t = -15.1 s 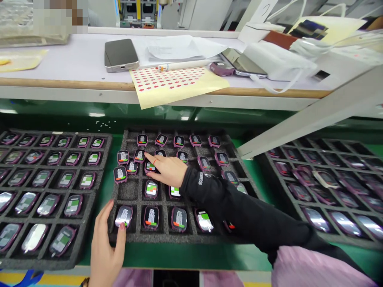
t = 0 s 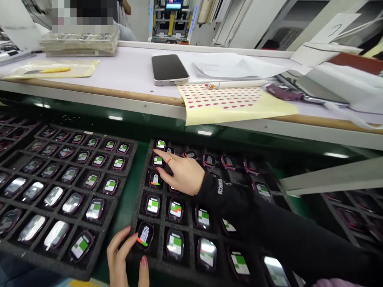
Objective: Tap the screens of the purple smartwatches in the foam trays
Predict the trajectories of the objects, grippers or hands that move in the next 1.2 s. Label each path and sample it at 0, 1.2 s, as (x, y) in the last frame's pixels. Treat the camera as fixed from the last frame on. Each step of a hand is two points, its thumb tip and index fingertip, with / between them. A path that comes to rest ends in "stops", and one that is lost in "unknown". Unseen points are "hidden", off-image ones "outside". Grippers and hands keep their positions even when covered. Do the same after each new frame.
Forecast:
right hand: (160, 168)/(154, 150) (179, 211)/(171, 180)

